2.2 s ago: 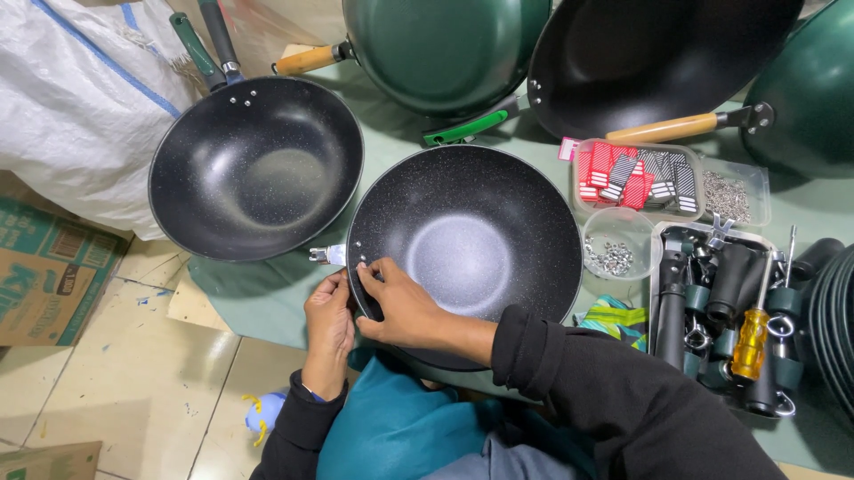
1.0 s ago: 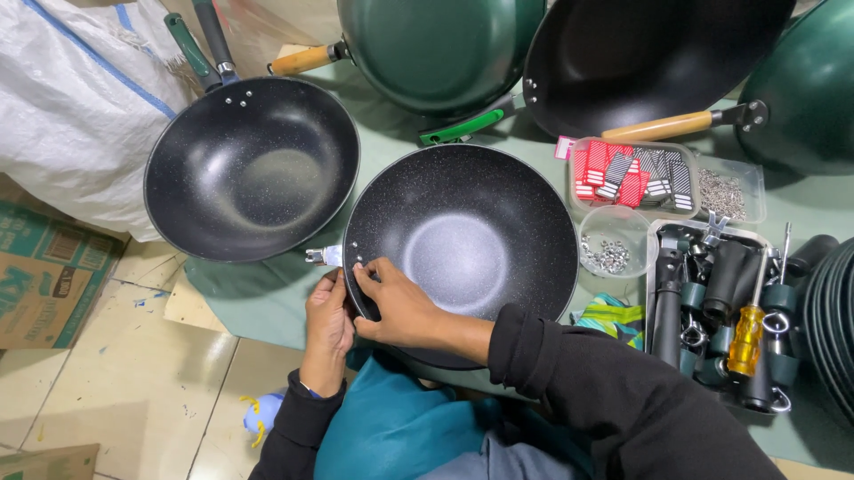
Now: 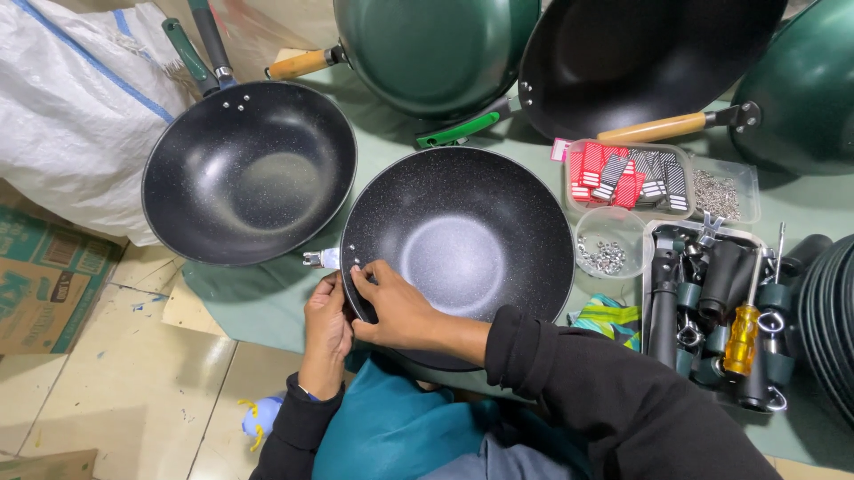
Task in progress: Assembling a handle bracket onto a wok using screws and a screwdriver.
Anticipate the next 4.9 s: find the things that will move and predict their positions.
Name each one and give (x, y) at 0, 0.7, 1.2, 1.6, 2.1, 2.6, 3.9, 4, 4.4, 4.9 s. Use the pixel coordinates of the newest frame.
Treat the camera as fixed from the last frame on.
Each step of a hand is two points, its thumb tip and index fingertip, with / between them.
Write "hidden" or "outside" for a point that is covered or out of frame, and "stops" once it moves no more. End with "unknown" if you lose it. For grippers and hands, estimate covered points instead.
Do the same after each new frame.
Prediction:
green wok with speckled black interior and metal handle bracket: (456, 256) (457, 257) (450, 234) (522, 206) (591, 208) (559, 235) stops
left hand: (342, 273)/(345, 276) (351, 273)/(350, 278) (346, 229)/(344, 235) (534, 120)/(530, 106) (682, 134)/(676, 128) (657, 223)/(655, 219) stops
right hand: (356, 324)/(355, 269) (362, 337)/(359, 270) (396, 307)/(359, 232) (518, 224)/(516, 162) (681, 207)/(666, 164) (666, 258)/(652, 229) (653, 266)/(644, 235) stops

